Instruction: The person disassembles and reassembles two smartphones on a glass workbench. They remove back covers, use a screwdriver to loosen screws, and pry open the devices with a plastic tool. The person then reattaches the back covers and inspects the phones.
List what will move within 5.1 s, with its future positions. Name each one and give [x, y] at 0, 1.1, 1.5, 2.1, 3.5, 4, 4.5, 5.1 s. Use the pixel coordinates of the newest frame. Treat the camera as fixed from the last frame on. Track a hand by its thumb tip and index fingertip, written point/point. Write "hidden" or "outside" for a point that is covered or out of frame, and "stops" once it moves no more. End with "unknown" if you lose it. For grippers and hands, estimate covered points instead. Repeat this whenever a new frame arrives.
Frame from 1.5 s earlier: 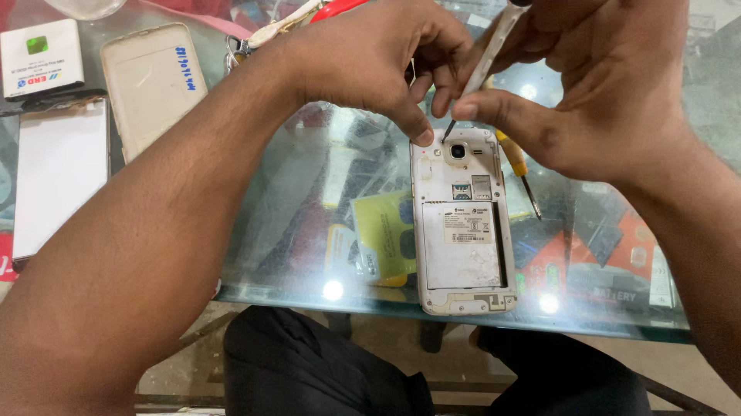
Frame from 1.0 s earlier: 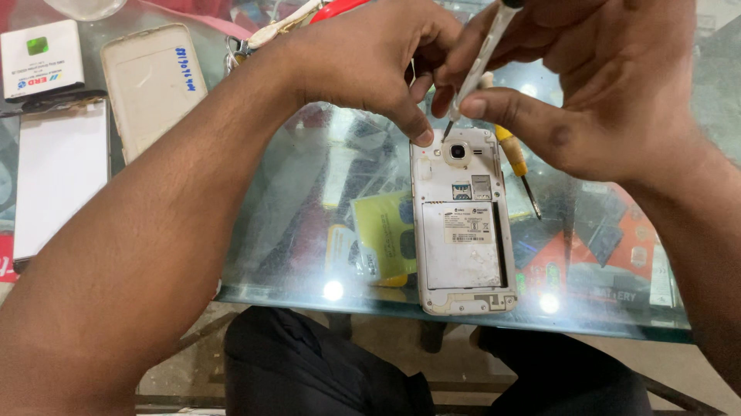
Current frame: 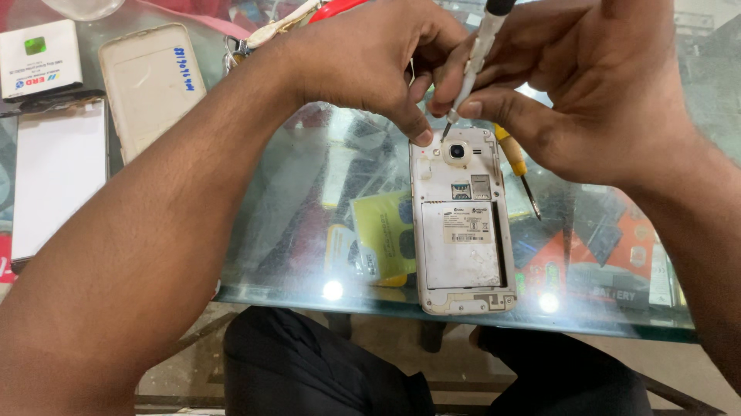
Samsung smartphone body: [462, 220] [460, 220] [463, 218] [419, 212] [411, 193] [411, 193] [414, 186] [414, 175]
white screwdriver with black cap: [476, 61] [465, 63] [546, 63] hidden hidden hidden [452, 59] [438, 67]
white ERD phone battery: [41, 60] [41, 60] [41, 60] [41, 60] [12, 43] [425, 264] [424, 256] [423, 224]
left hand: [420, 149]/[425, 109] [419, 146]/[428, 105] [424, 149]/[458, 101] [433, 300]/[391, 230] [1, 11]/outside [417, 303]/[441, 285] [414, 300]/[412, 256] [403, 253]/[404, 227]
right hand: [472, 97]/outside [469, 96]/outside [575, 10]/[568, 18] outside/[570, 18] outside/[569, 16] outside/[572, 32] [437, 111]/[434, 68] [419, 134]/[430, 93]

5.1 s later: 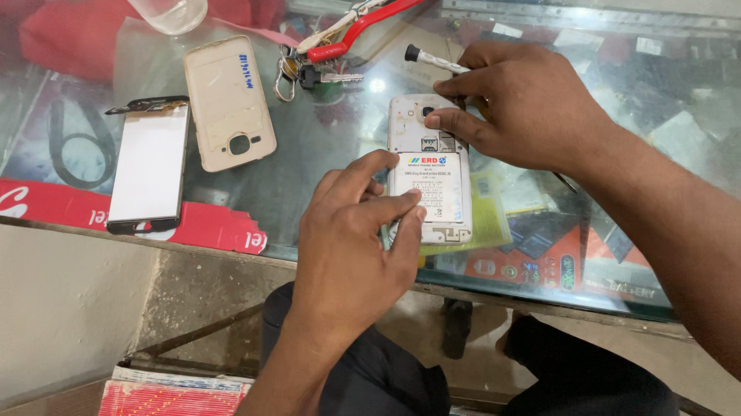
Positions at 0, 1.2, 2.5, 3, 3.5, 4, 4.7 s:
Samsung smartphone body: [428, 156] [456, 162] [428, 180] [425, 185] [459, 224] [426, 199] [495, 119]
white screwdriver with black cap: [454, 67] [487, 21] [504, 10] [506, 3] [509, 0] [503, 8] [493, 18]
white ERD phone battery: [428, 187] [459, 191] hidden hidden hidden hidden hidden
gold phone back cover: [229, 103] [409, 195] [429, 180] [425, 185] [460, 224] [426, 200] [498, 121]
left hand: [414, 218]/[416, 196] [372, 115]/[372, 86] [439, 301]/[447, 218] [452, 229]/[390, 72] [484, 278]/[454, 133] [472, 311]/[452, 260] [466, 256]/[485, 235]
right hand: [436, 124]/[448, 90] [471, 59]/[464, 46] [475, 59]/[474, 35] [478, 60]/[477, 31] [473, 60]/[474, 23] [470, 64]/[473, 29] [557, 2]/[487, 39]

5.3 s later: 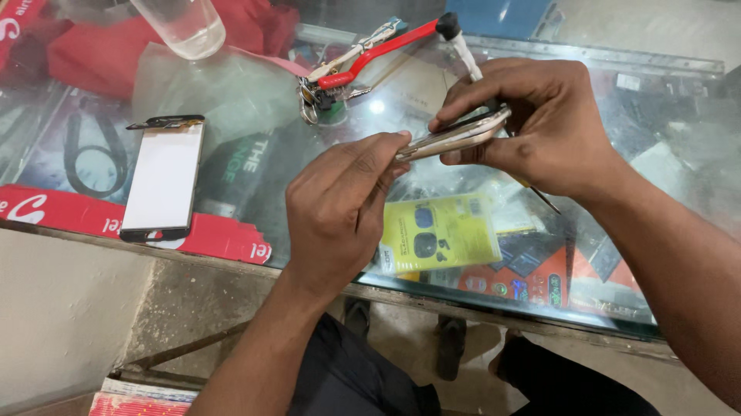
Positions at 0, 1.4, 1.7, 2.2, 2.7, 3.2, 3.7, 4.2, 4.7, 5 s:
Samsung smartphone body: [449, 132] [405, 141] [411, 137] [424, 125] [432, 134] [405, 124] [404, 135] [402, 130] [405, 115] [418, 109]
white screwdriver with black cap: [472, 69] [478, 81] [490, 69] [513, 49] [505, 27] [487, 58] [483, 68] [487, 59] [504, 86] [514, 151]
gold phone back cover: [454, 141] [407, 145] [412, 140] [425, 128] [432, 134] [405, 121] [404, 115] hidden hidden hidden
left hand: [405, 162]/[409, 121] [381, 156]/[365, 144] [378, 173]/[354, 145] [370, 176]/[350, 152] [417, 195]/[380, 126] [362, 150]/[348, 128] [378, 146]/[348, 135] [379, 141]/[335, 132] [361, 144]/[331, 122] [381, 159]/[352, 132]
right hand: [453, 156]/[448, 123] [454, 139]/[447, 122] [473, 126]/[460, 111] [491, 102]/[484, 94] [480, 63]/[475, 59] [467, 116]/[451, 97] [441, 137]/[473, 110] [431, 126]/[462, 98] [450, 105]/[455, 80] [461, 97]/[458, 82]

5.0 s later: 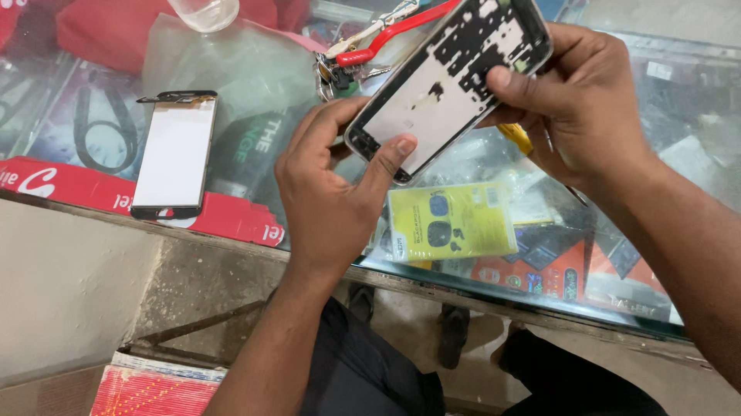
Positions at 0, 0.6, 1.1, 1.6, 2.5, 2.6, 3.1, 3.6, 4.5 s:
Samsung smartphone body: [447, 88] [466, 114] [464, 114] [451, 181] [485, 83] [487, 88] [483, 93] [483, 82] [480, 57]
white screwdriver with black cap: [548, 136] [531, 102] [526, 106] [534, 97] [548, 79] [547, 78] [539, 97] [535, 90] [526, 76]
phone display panel: [175, 155] [183, 141] [301, 154] [482, 35] [486, 61] [487, 70] [483, 73] [483, 65] [478, 48]
left hand: [405, 141]/[374, 110] [210, 152]/[150, 119] [238, 165]/[321, 106] [463, 65]/[455, 36] [474, 92]/[457, 63] [471, 101]/[455, 65] [465, 95]/[462, 8] [467, 100]/[464, 15] [454, 72]/[430, 35]
right hand: [493, 76]/[490, 59] [496, 71]/[485, 66] [493, 70]/[481, 66] [509, 50]/[493, 59] [557, 16]/[531, 41] [557, 20]/[530, 49] [554, 28]/[526, 58] [570, 20]/[533, 36] [476, 109]/[487, 59]

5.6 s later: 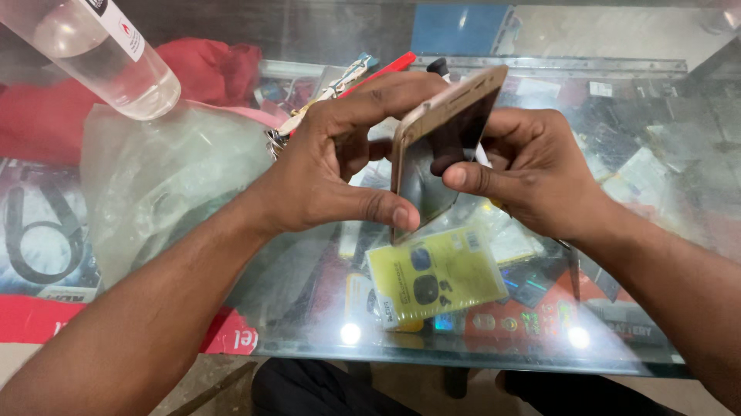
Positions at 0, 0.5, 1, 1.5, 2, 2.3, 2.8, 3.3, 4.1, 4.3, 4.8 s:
Samsung smartphone body: [440, 148] [446, 187] [441, 183] [446, 152] [438, 165] [440, 164] [437, 149] [435, 152] [432, 155] [436, 119] [429, 128]
white screwdriver with black cap: [478, 150] [484, 128] [475, 123] [490, 101] [490, 108] [490, 108] [488, 95] [487, 91] [484, 94] [489, 94] [496, 75]
gold phone back cover: hidden [446, 180] [440, 177] [445, 145] [438, 156] [439, 154] [437, 140] [435, 144] [431, 147] [435, 113] hidden
phone display panel: [443, 153] [448, 202] [447, 197] [453, 163] [446, 185] [446, 185] [440, 167] [438, 172] [434, 141] [433, 133] [429, 134]
left hand: [416, 220]/[438, 95] [407, 183]/[432, 161] [405, 178]/[429, 157] [393, 150]/[413, 127] [398, 146]/[414, 120] [392, 145]/[407, 111] [412, 162]/[407, 108] [414, 165]/[407, 113] [406, 164]/[411, 115] [421, 154]/[407, 112] [418, 150]/[410, 85]
right hand: [447, 176]/[432, 144] [442, 168]/[437, 139] [445, 169]/[436, 129] [445, 163]/[445, 115] [474, 196]/[447, 114] [464, 189]/[445, 117] [472, 163]/[449, 120] [467, 173]/[445, 120] [466, 174]/[444, 125] [455, 151]/[443, 121] [455, 140]/[450, 131]

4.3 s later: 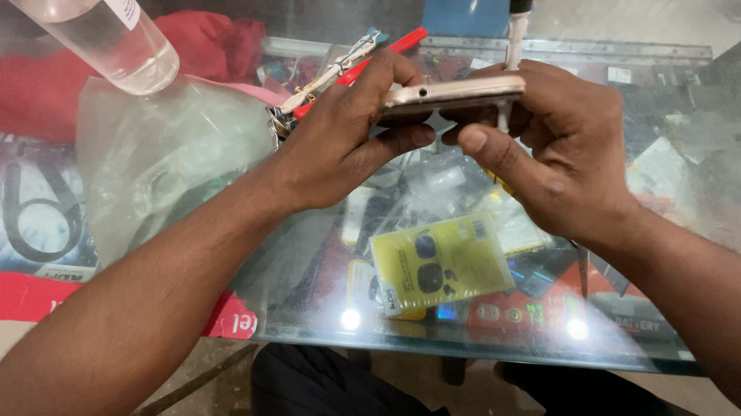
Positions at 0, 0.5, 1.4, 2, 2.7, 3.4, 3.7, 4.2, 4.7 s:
Samsung smartphone body: [449, 96] [442, 104] [434, 111] [432, 99] [429, 102] [403, 86] [398, 88] [403, 90] [408, 94]
white screwdriver with black cap: [511, 67] [526, 37] [480, 42] [518, 137] [516, 132] [524, 103] [499, 122] [551, 104] [556, 103]
phone display panel: [446, 111] [442, 111] [434, 118] [431, 106] [428, 108] [403, 90] [398, 91] [403, 94] [407, 100]
yellow screwdriver: [497, 176] [497, 176] [497, 176] [497, 176] [497, 176] [497, 176] [497, 176] [581, 161] [571, 157]
left hand: [431, 134]/[418, 88] [429, 128]/[423, 57] [432, 142]/[430, 110] [430, 158]/[413, 137] [428, 153]/[424, 133] [404, 127]/[399, 110] [401, 123]/[396, 110] [406, 129]/[402, 114] [404, 137]/[399, 113]
right hand: [470, 130]/[458, 98] [470, 118]/[464, 109] [449, 140]/[463, 129] [442, 148]/[458, 133] [436, 153]/[449, 129] [511, 112]/[519, 93] [487, 124]/[495, 106] [525, 141]/[526, 72] [644, 76]/[686, 37]

